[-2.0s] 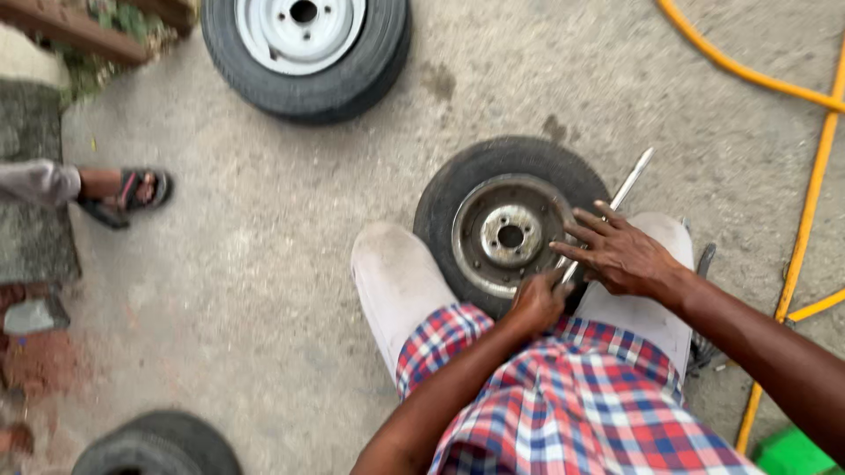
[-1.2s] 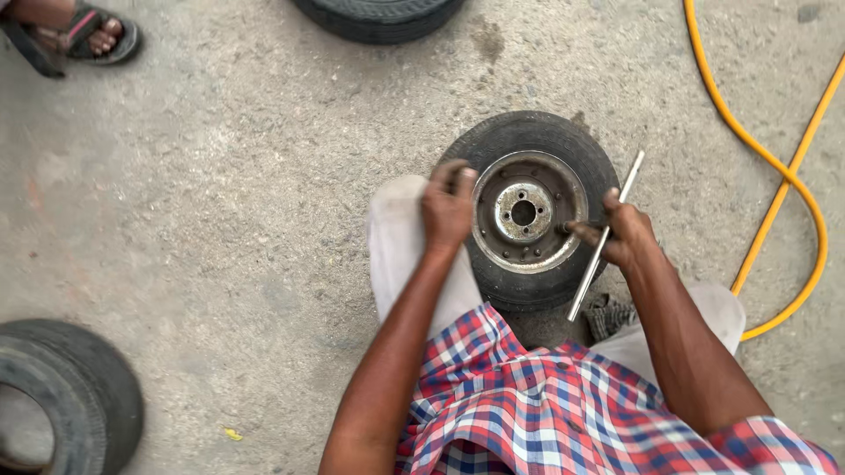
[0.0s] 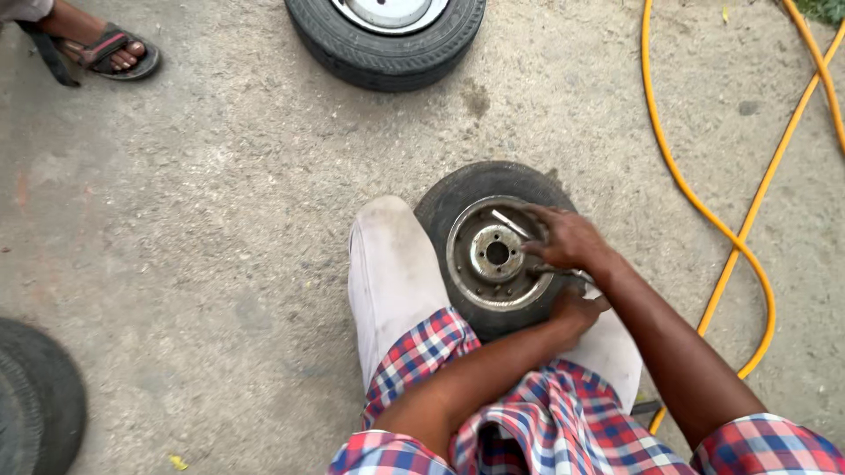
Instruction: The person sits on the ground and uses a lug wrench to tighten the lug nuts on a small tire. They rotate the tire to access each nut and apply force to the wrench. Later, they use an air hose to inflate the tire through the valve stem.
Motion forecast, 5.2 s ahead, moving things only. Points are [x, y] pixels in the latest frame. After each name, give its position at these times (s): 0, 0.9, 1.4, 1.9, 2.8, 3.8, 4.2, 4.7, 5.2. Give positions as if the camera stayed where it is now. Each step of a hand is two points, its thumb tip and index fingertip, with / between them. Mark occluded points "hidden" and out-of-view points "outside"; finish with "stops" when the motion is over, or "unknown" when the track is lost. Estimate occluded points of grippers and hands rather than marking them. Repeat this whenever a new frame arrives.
silver T-handle lug wrench: [551, 257] [607, 263] [601, 256] [602, 278] [605, 287] [598, 281] [606, 268] [614, 250] [607, 246]
left hand: [610, 297]/[591, 292] [589, 313]/[576, 306] [582, 312]/[564, 303] [568, 306]/[565, 288] [577, 287]/[567, 274] [568, 246]/[551, 259] [567, 328]/[547, 322] [577, 320]/[566, 330] [594, 339]/[575, 339]
right hand: [524, 249]/[524, 204] [622, 195]/[630, 179] [604, 254]/[620, 222] [626, 277]/[644, 257] [626, 291]/[653, 286] [614, 298]/[635, 281] [591, 285]/[572, 276] [605, 261]/[577, 261] [600, 266]/[576, 261]

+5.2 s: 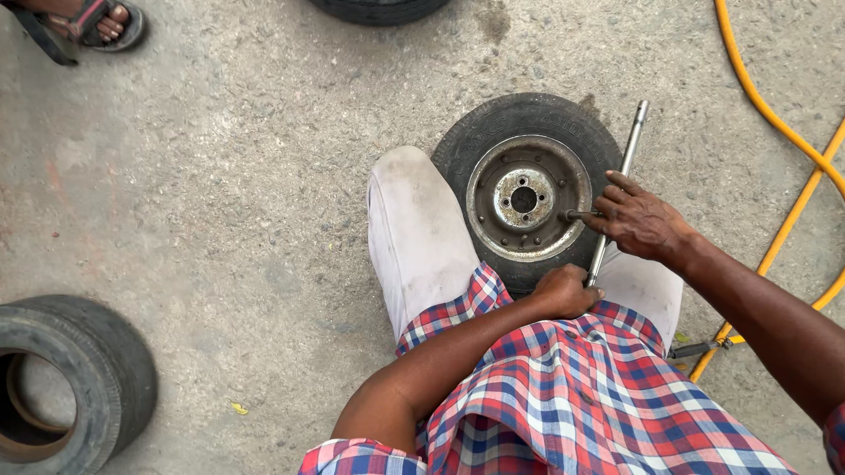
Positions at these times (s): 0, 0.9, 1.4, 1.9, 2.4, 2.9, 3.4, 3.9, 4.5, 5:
silver T-handle lug wrench: [617, 197] [607, 215] [613, 231] [609, 228] [610, 209] [584, 204] [559, 221] [564, 229] [557, 243] [547, 258]
left hand: [602, 296]/[583, 296] [591, 263]/[598, 289] [596, 278]/[592, 311] [584, 274]/[572, 309] [514, 209]/[516, 211] [408, 192]/[414, 192] [470, 175]/[462, 166] [512, 230]/[503, 233] [504, 167]/[494, 186] [493, 172]/[492, 185]
right hand: [607, 219]/[582, 216] [610, 227]/[600, 181] [632, 212]/[633, 178] [626, 215]/[631, 183] [581, 226]/[606, 201] [579, 223]/[577, 202] [565, 235]/[553, 218] [573, 238]/[546, 226] [579, 269]/[583, 254] [588, 292]/[582, 291]

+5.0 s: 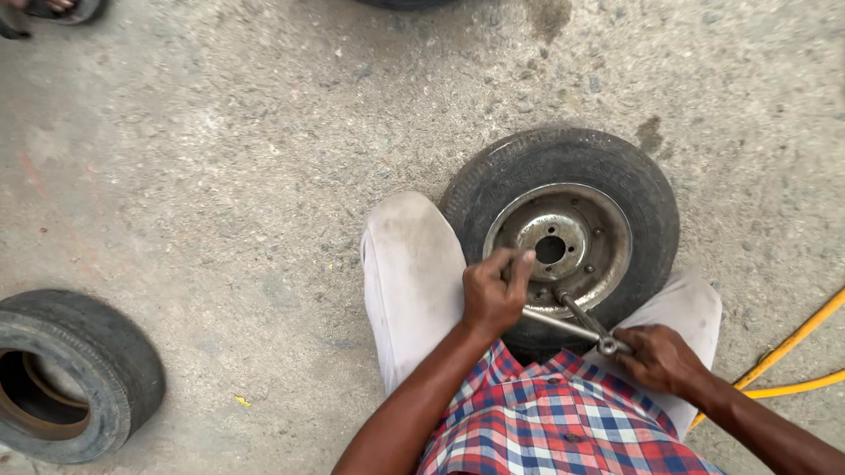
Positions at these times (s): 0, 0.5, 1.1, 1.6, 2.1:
silver T-handle lug wrench: [581, 332] [590, 311] [571, 300] [544, 290] [512, 309]
left hand: [532, 253]/[527, 263] [589, 220]/[576, 212] [530, 296]/[524, 281] [462, 295]/[453, 282] [444, 347]/[438, 339]
right hand: [619, 352]/[613, 346] [597, 346]/[601, 331] [578, 320]/[583, 283] [597, 298]/[592, 284] [581, 287]/[562, 275]

